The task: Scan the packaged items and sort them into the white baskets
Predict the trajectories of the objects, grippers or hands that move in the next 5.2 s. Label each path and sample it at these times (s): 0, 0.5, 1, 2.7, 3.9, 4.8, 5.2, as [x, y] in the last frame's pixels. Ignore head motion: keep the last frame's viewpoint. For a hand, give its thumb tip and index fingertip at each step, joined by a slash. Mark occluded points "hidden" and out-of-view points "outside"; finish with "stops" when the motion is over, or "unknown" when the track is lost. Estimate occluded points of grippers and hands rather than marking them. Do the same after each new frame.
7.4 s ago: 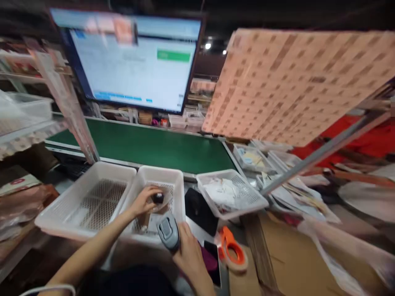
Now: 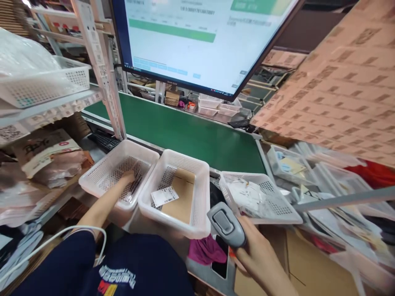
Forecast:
grey handheld barcode scanner: [226, 225] [224, 201] [196, 185] [189, 174] [191, 196] [187, 212] [173, 197]
thin dark packaged pencil: [135, 184] [149, 154] [162, 155] [168, 161] [160, 186] [160, 186] hidden
thin dark packaged pencil: hidden [135, 189] hidden hidden hidden [143, 176] [157, 157]
left hand: [144, 169]/[140, 172] [150, 156]/[148, 156] [166, 155]/[166, 159] [171, 166]/[169, 163] unknown
right hand: [236, 240]/[224, 220] [224, 211]/[220, 202] [199, 198]/[197, 190] [191, 183]/[187, 171] [194, 205]/[191, 199] [196, 224]/[186, 207] [183, 210]/[173, 191]

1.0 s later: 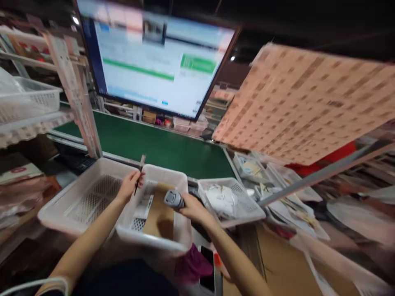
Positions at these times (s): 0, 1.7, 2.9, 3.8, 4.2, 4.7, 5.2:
grey handheld barcode scanner: [174, 200] [166, 190] [169, 212] [167, 230] [152, 216] [173, 222] [180, 223]
thin dark packaged pencil: [139, 174] [146, 179] [139, 206] [139, 206] hidden hidden hidden
thin dark packaged pencil: hidden hidden hidden [121, 198] [134, 176] [155, 194] [170, 187]
left hand: [143, 174]/[144, 177] [149, 184]/[147, 181] unknown
right hand: [177, 212]/[176, 204] [169, 199]/[164, 187] [173, 220]/[169, 215] [175, 240]/[165, 224] [163, 228]/[152, 210] [181, 240]/[177, 224] [188, 239]/[184, 227]

